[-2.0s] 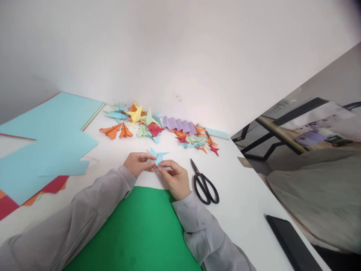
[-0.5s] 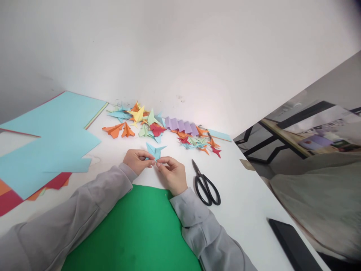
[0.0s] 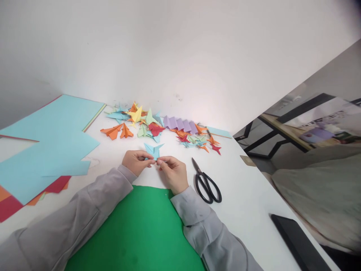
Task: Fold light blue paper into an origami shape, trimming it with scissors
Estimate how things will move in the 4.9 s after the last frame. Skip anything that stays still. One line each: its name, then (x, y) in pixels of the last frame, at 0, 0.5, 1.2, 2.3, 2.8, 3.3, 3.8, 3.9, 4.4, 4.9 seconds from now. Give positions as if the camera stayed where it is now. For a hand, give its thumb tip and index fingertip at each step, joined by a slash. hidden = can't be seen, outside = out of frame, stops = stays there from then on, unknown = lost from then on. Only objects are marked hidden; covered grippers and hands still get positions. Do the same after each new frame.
left hand: (159, 163)/(154, 159) (159, 162)/(153, 160) (159, 159)/(150, 157) (159, 159)/(149, 152) (159, 158)/(150, 153) (160, 164)/(150, 153) (159, 162)/(154, 153) stops
right hand: (158, 160)/(157, 160) (158, 159)/(161, 160) (158, 159)/(162, 161) (159, 160)/(163, 158) (159, 160)/(163, 157) (158, 162)/(162, 155) (157, 162)/(162, 154) (158, 162)/(162, 154) (161, 157)/(160, 165) (162, 156)/(161, 170)

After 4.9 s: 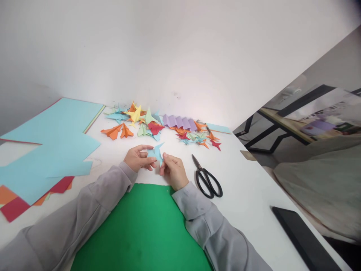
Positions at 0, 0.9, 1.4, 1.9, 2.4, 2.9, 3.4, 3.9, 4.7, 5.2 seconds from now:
left hand: (159, 159)/(153, 149) (160, 160)/(157, 150) (159, 160)/(157, 150) (159, 161)/(155, 150) (159, 161)/(155, 150) (159, 160)/(154, 149) (157, 154)/(152, 145) (156, 167)/(158, 146) (157, 162)/(160, 156) (159, 163)/(160, 157)
right hand: (162, 153)/(161, 168) (158, 155)/(159, 169) (158, 156)/(158, 169) (154, 161)/(158, 166) (156, 163)/(158, 166) (158, 161)/(158, 166) (159, 158)/(162, 166) (164, 158)/(169, 166) (162, 159)/(165, 151) (160, 161)/(162, 157)

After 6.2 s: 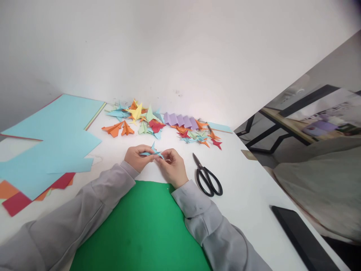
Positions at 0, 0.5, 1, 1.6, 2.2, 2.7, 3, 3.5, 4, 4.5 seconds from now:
light blue origami figure: (154, 151) (153, 151) (152, 152) (151, 152) (153, 155) (153, 152) (155, 153) (157, 155) (151, 163) (152, 162)
left hand: (159, 157)/(155, 153) (159, 157)/(154, 153) (158, 155)/(153, 152) (158, 153)/(153, 147) (158, 154)/(153, 144) (159, 157)/(155, 146) (159, 157)/(155, 147) (160, 161)/(156, 154) (161, 159)/(155, 159) (158, 151)/(157, 155)
right hand: (156, 157)/(161, 156) (157, 157)/(160, 157) (155, 159)/(157, 162) (158, 155)/(157, 161) (157, 157)/(157, 165) (155, 160)/(157, 162) (156, 160)/(158, 157) (157, 160)/(161, 164) (154, 163)/(158, 165) (154, 163)/(159, 166)

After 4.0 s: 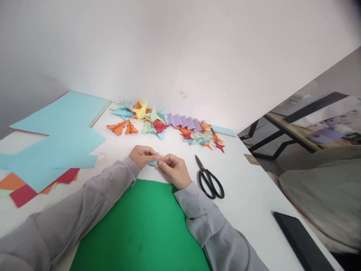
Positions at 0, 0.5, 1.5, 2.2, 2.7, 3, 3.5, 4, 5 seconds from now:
light blue origami figure: (155, 162) (155, 161) (162, 169) (163, 170) (163, 170) (162, 171) (163, 169) (160, 157) (162, 154)
left hand: (165, 158)/(159, 158) (162, 150)/(161, 154) (164, 166)/(160, 163) (164, 168)/(161, 164) (164, 168)/(160, 159) (163, 168)/(156, 160) (165, 167)/(155, 161) (164, 160)/(152, 155) (163, 159)/(151, 152)
right hand: (157, 162)/(161, 165) (157, 162)/(162, 166) (160, 160)/(164, 161) (167, 154)/(165, 161) (165, 154)/(166, 163) (159, 160)/(165, 166) (168, 152)/(165, 166) (157, 159)/(164, 169) (162, 157)/(162, 165)

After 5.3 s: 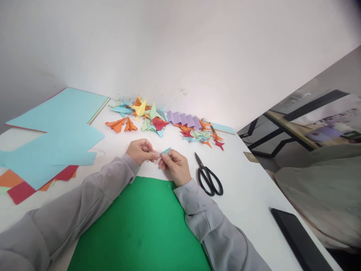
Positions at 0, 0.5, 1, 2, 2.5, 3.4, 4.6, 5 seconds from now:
left hand: (163, 159)/(151, 151) (160, 145)/(160, 142) (163, 154)/(158, 146) (162, 157)/(157, 148) (162, 157)/(158, 150) (162, 155)/(156, 149) (163, 159)/(160, 155) (165, 159)/(161, 153)
right hand: (161, 154)/(163, 162) (166, 150)/(166, 159) (163, 152)/(162, 160) (161, 154)/(160, 160) (160, 155)/(160, 161) (163, 154)/(164, 153) (161, 158)/(163, 158) (162, 155)/(164, 153)

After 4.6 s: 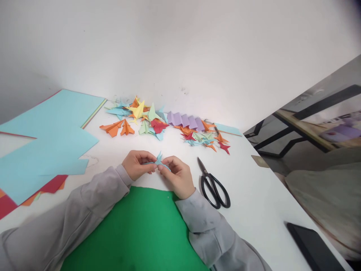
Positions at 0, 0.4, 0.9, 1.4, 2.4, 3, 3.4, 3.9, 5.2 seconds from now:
left hand: (161, 167)/(157, 162) (163, 167)/(158, 160) (161, 162)/(157, 158) (161, 161)/(157, 156) (155, 160)/(159, 154) (164, 164)/(161, 156) (161, 162)/(157, 159) (159, 158)/(162, 153) (163, 163)/(160, 157)
right hand: (158, 166)/(161, 165) (159, 163)/(162, 160) (159, 162)/(161, 158) (160, 161)/(164, 158) (163, 160)/(165, 157) (163, 161)/(162, 159) (161, 162)/(159, 157) (161, 163)/(159, 160) (159, 163)/(165, 162)

